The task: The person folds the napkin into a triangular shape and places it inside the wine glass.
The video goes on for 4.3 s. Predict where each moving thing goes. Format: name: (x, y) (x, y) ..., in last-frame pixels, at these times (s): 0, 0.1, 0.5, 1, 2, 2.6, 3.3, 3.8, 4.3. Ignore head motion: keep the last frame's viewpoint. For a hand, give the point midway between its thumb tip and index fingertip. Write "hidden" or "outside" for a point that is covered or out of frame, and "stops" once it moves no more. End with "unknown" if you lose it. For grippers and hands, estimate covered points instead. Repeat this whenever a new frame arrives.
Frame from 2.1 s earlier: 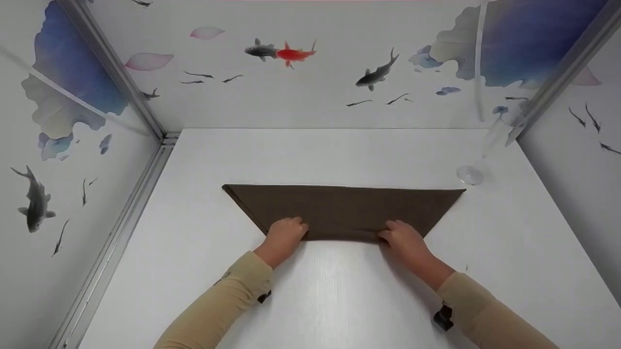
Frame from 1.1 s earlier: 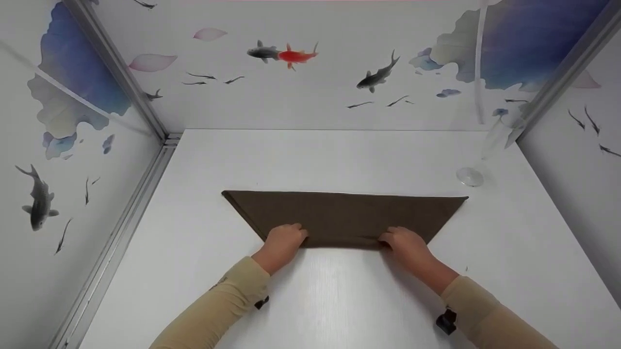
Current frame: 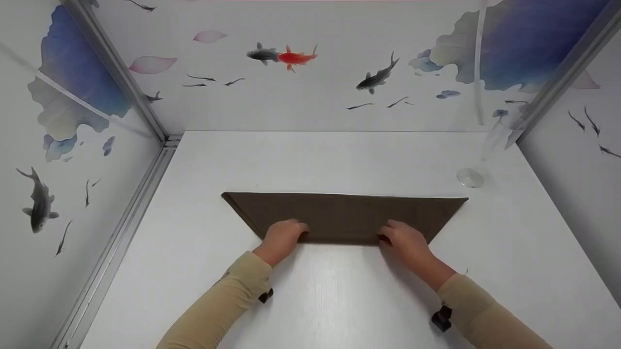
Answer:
left hand: (308, 233) (307, 233) (306, 231) (306, 236) (304, 230) (301, 227) (296, 228) (294, 222) (292, 221)
right hand: (386, 241) (385, 241) (384, 238) (385, 234) (388, 234) (390, 231) (391, 234) (391, 230) (395, 228)

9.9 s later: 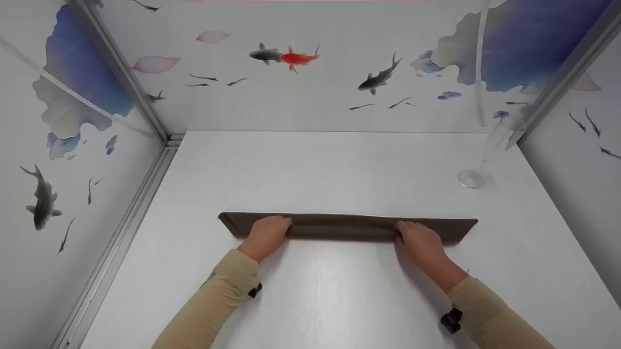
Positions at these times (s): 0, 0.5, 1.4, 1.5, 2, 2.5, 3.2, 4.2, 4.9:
left hand: (290, 231) (291, 222) (294, 227) (293, 227) (293, 221) (293, 217) (297, 215) (329, 222) (340, 217)
right hand: (402, 235) (401, 229) (400, 233) (399, 232) (399, 229) (398, 224) (398, 222) (369, 224) (354, 219)

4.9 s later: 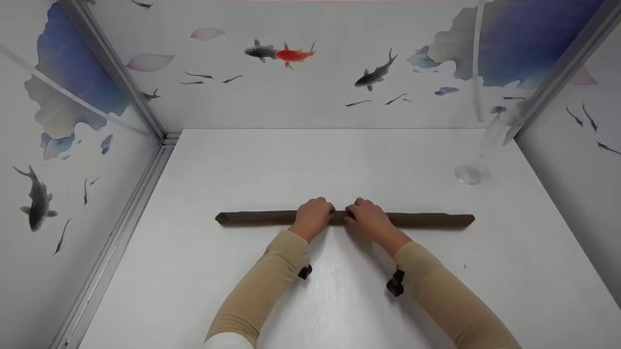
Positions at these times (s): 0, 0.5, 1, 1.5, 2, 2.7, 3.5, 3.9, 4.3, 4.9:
brown cloth napkin: (340, 218) (339, 218) (338, 218) (339, 212) (339, 203) (341, 181) (349, 156) (352, 149) (336, 178) (340, 179)
left hand: (337, 214) (340, 213) (338, 217) (340, 211) (341, 202) (341, 178) (350, 155) (353, 152) (352, 154) (350, 158)
right hand: (351, 216) (348, 217) (344, 217) (344, 216) (347, 206) (349, 182) (359, 157) (364, 149) stops

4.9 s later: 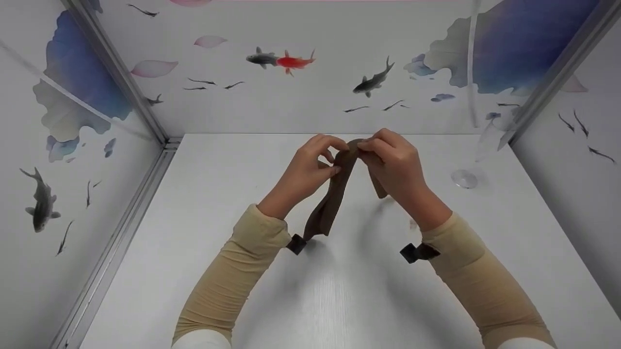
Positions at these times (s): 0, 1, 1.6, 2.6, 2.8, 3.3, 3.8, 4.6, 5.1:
brown cloth napkin: (339, 181) (355, 189) (353, 190) (344, 190) (342, 190) (342, 188) (341, 189) (334, 185) (321, 180)
left hand: (349, 160) (358, 163) (357, 162) (355, 156) (355, 155) (354, 151) (351, 151) (337, 151) (323, 149)
right hand: (363, 149) (361, 156) (363, 171) (345, 188) (343, 191) (340, 201) (339, 214) (378, 211) (429, 172)

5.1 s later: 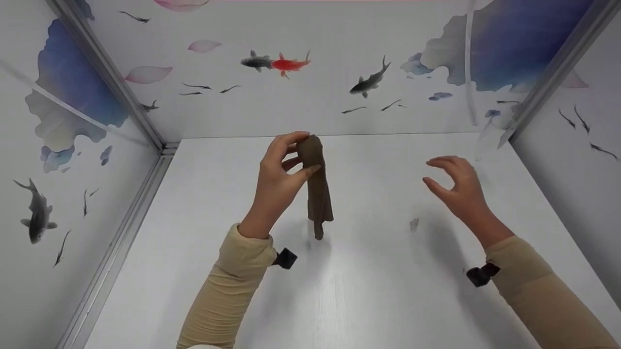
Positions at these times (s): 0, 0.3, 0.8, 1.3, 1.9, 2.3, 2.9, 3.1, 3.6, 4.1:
brown cloth napkin: (317, 185) (313, 183) (307, 183) (305, 184) (303, 186) (302, 186) (303, 188) (304, 186) (318, 183) (323, 175)
clear wine glass: (483, 144) (483, 144) (483, 144) (484, 145) (477, 154) (478, 155) (463, 162) (454, 165) (422, 176) (392, 188)
left hand: (318, 154) (315, 154) (305, 155) (301, 157) (300, 159) (298, 160) (303, 161) (307, 160) (323, 154) (329, 146)
right hand: (428, 174) (462, 157) (493, 138) (494, 135) (491, 138) (491, 141) (476, 143) (465, 146) (434, 157) (401, 168)

